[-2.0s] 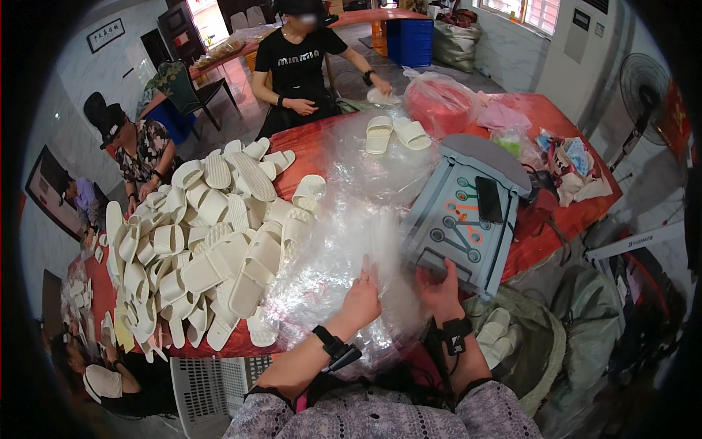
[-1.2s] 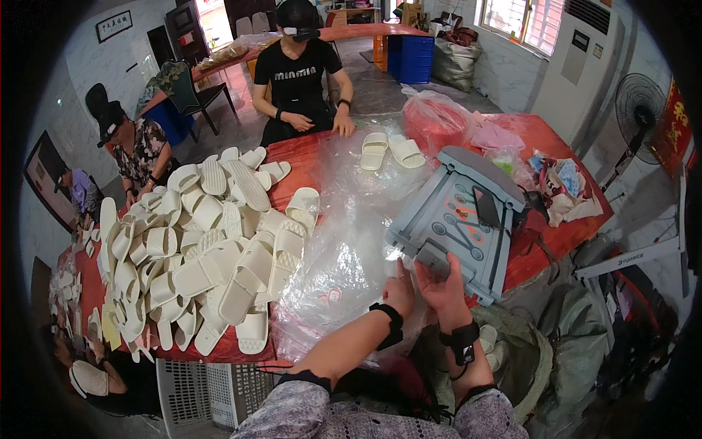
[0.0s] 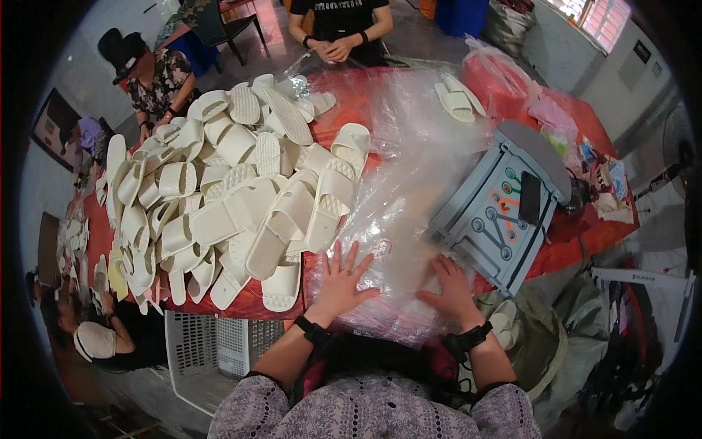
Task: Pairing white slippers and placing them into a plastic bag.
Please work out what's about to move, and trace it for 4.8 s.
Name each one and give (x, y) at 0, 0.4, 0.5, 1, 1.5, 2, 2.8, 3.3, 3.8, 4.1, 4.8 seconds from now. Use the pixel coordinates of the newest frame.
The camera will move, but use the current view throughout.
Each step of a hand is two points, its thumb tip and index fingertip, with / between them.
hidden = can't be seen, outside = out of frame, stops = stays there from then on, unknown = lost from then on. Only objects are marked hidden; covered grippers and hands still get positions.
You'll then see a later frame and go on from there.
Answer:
stack of clear plastic bags: (393, 252) (396, 245) (390, 252) (380, 292) (387, 283) stops
white slipper: (280, 228) (280, 228) (280, 228) (280, 228) (280, 228) (280, 228) (280, 229) (282, 212) (444, 269) (447, 281) (431, 281)
white slipper: hidden hidden hidden hidden hidden hidden hidden (285, 265) (406, 296) (402, 286) (382, 251)
right hand: (421, 295)/(434, 261) (421, 299)/(432, 264) (420, 296)/(431, 262) (424, 296)/(434, 271) (409, 316)/(417, 292) (412, 309)/(416, 304) (419, 304)/(422, 301) (410, 310)/(421, 293) (440, 290)/(446, 265) (450, 295)/(451, 277) (432, 295)/(442, 274)

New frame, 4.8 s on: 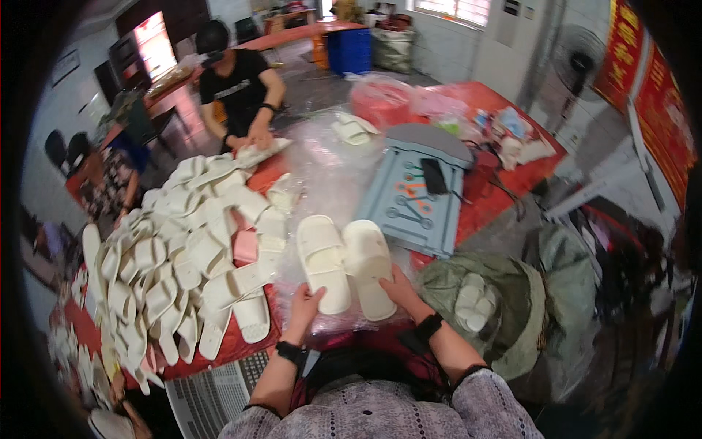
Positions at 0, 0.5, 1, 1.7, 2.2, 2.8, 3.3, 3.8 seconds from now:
white slipper: (370, 269) (366, 261) (364, 243) (401, 238) (414, 257) (413, 256) (394, 257) (412, 270)
white slipper: (324, 263) (327, 264) (328, 268) (373, 255) (377, 275) (378, 274) (360, 286) (384, 301)
clear plastic bag: hidden hidden hidden hidden (326, 264) (309, 295) (315, 277) (319, 271)
left hand: (322, 288)/(317, 288) (332, 293)/(323, 290) (330, 298)/(320, 294) (349, 290)/(346, 276) (305, 260)/(295, 259) (254, 314)/(255, 320) (295, 312)/(291, 309) (307, 299)/(288, 265)
right hand: (378, 282)/(381, 263) (338, 279)/(354, 272) (339, 264)/(353, 263) (393, 247)/(398, 256) (393, 265)/(403, 271) (392, 264)/(402, 270) (380, 278)/(386, 272) (404, 292)/(408, 284)

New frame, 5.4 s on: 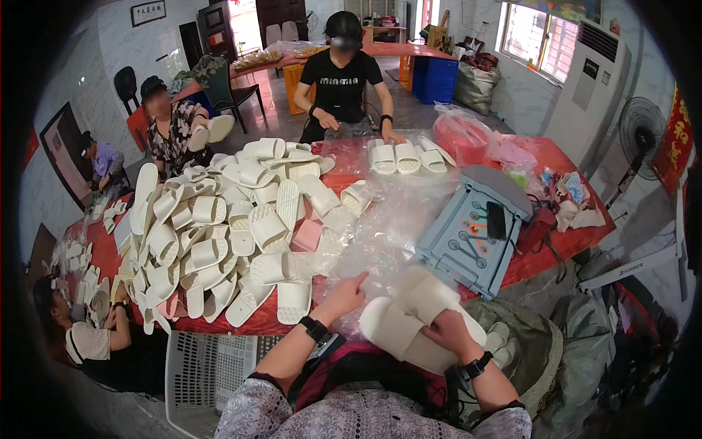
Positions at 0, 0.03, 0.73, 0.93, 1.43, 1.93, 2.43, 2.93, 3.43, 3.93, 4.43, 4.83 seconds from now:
white slipper: (437, 304) (432, 304) (417, 287) (410, 274) (389, 258) (386, 274) (353, 300) (183, 339) (230, 381) (241, 374) stops
white slipper: (404, 335) (401, 337) (388, 322) (372, 294) (353, 270) (349, 281) (309, 304) (160, 371) (222, 390) (226, 361) stops
clear plastic bag: (371, 269) (370, 269) (382, 277) (389, 277) (378, 272) (368, 289) (327, 311) (178, 360) (226, 386) (230, 368) stops
left hand: (364, 294)/(367, 270) (363, 291)/(366, 269) (397, 307)/(408, 286) (402, 316)/(415, 293) (390, 333)/(401, 309) (359, 321)/(340, 306) (330, 335)/(335, 328) (210, 388)/(210, 385) (216, 392)/(224, 389) (284, 308)/(273, 300) (289, 278)/(266, 268) (281, 275)/(263, 265)
right hand: (424, 326)/(427, 315) (420, 330)/(422, 318) (401, 313)/(409, 309) (393, 298)/(402, 298) (371, 284)/(381, 274) (414, 297)/(419, 288) (369, 347)/(363, 322) (402, 305)/(406, 291) (398, 316)/(403, 297) stops

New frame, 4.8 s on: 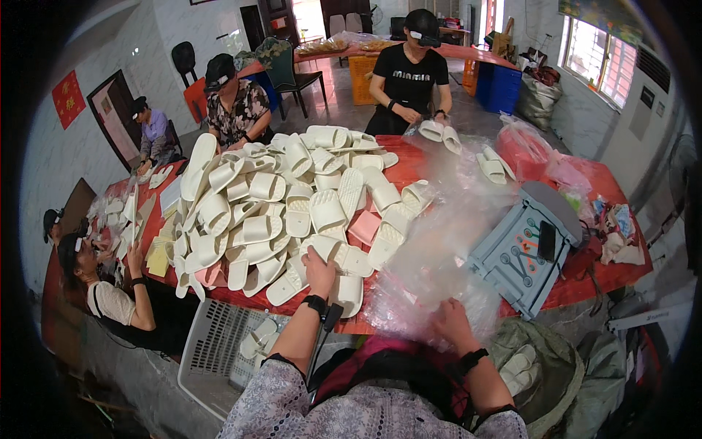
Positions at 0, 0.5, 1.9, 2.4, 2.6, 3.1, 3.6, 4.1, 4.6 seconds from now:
white slipper: (338, 256) (358, 223) (461, 288) (459, 285) (456, 282) (484, 309) (483, 307) (486, 305) (493, 312)
white slipper: hidden (340, 273) (426, 294) (424, 292) (425, 288) (453, 309) (450, 308) (454, 309) (466, 310)
clear plastic bag: hidden hidden hidden hidden hidden hidden (432, 271) (429, 279) (407, 301)
left hand: (329, 261)/(312, 248) (319, 220)/(315, 196) (418, 305)/(409, 273) (412, 302)/(407, 272) (409, 299)/(404, 276) (408, 275)/(400, 260) (409, 270)/(404, 250) (411, 270)/(406, 274) (350, 320)/(350, 327)
right hand: (433, 319)/(444, 303) (432, 319)/(443, 302) (478, 309)/(480, 294) (434, 290)/(444, 287) (438, 281)/(447, 289) (470, 307)/(475, 316) (465, 305)/(470, 315) (472, 305)/(477, 315) (485, 304)/(485, 319)

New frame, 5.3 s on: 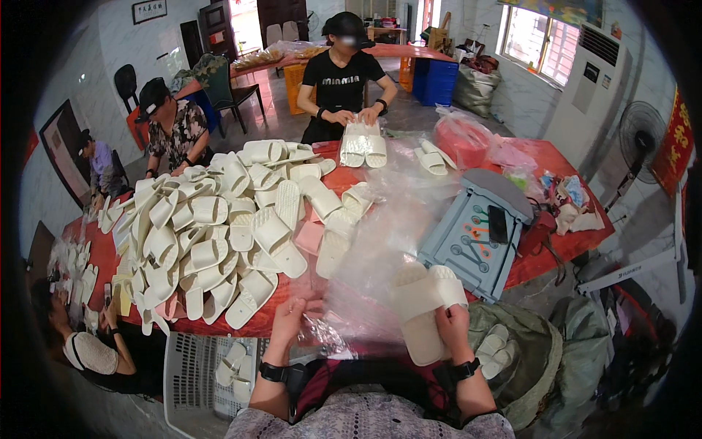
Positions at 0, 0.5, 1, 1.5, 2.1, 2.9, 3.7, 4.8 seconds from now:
white slipper: (449, 296) (431, 295) (434, 300) (422, 319) (432, 312) (421, 306) (406, 283) (405, 289)
white slipper: (418, 313) (401, 314) (404, 316) (396, 346) (406, 339) (395, 334) (370, 296) (370, 284)
clear plastic bag: (353, 294) (366, 273) (369, 275) (384, 279) (379, 286) (379, 286) (387, 285) (389, 296)
left hand: (306, 300)/(316, 296) (345, 307)/(331, 287) (369, 324)/(370, 295) (371, 301)/(373, 291) (364, 295)/(370, 290) (393, 324)/(399, 298) (396, 319)/(415, 310) (363, 313)/(349, 307)
right hand: (435, 306)/(442, 314) (412, 306)/(424, 312) (420, 304)/(428, 310) (413, 333)/(415, 329) (417, 325)/(429, 326) (400, 315)/(412, 319) (389, 303)/(395, 301) (396, 365)/(383, 360)

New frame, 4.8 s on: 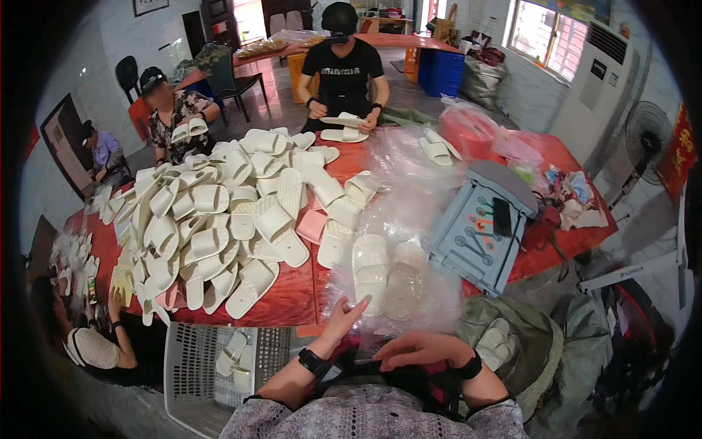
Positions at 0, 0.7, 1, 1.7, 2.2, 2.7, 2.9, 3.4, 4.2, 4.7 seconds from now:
white slipper: (406, 280) (396, 285) (379, 294) (226, 367) hidden hidden hidden hidden hidden hidden
white slipper: (370, 274) (364, 293) (337, 297) (208, 383) (232, 363) stops
clear plastic bag: (389, 288) (381, 297) (359, 307) (215, 373) (236, 361) stops
white slipper: (281, 230) (281, 230) (281, 230) (281, 230) (281, 230) (277, 232) (281, 230) (309, 220) (375, 261) (349, 271)
white slipper: hidden hidden hidden hidden hidden hidden hidden (333, 224) (405, 279) (388, 283)
left hand: (362, 304)/(349, 298) (370, 322)/(376, 326) (348, 336)/(353, 337) (218, 366)/(226, 362) (288, 269)/(279, 264) (282, 252)/(270, 253) (284, 251)/(279, 247) (299, 262)/(294, 242) (363, 298)/(359, 280) (356, 309)/(336, 281)
right hand: (395, 358)/(383, 353) (382, 343)/(380, 318) (375, 349)/(366, 332) (399, 295)/(401, 283) (394, 301)/(398, 286) (387, 303)/(391, 286) (388, 303)/(393, 285) (390, 301)/(395, 285) (408, 286)/(407, 277) (388, 294)/(396, 279)

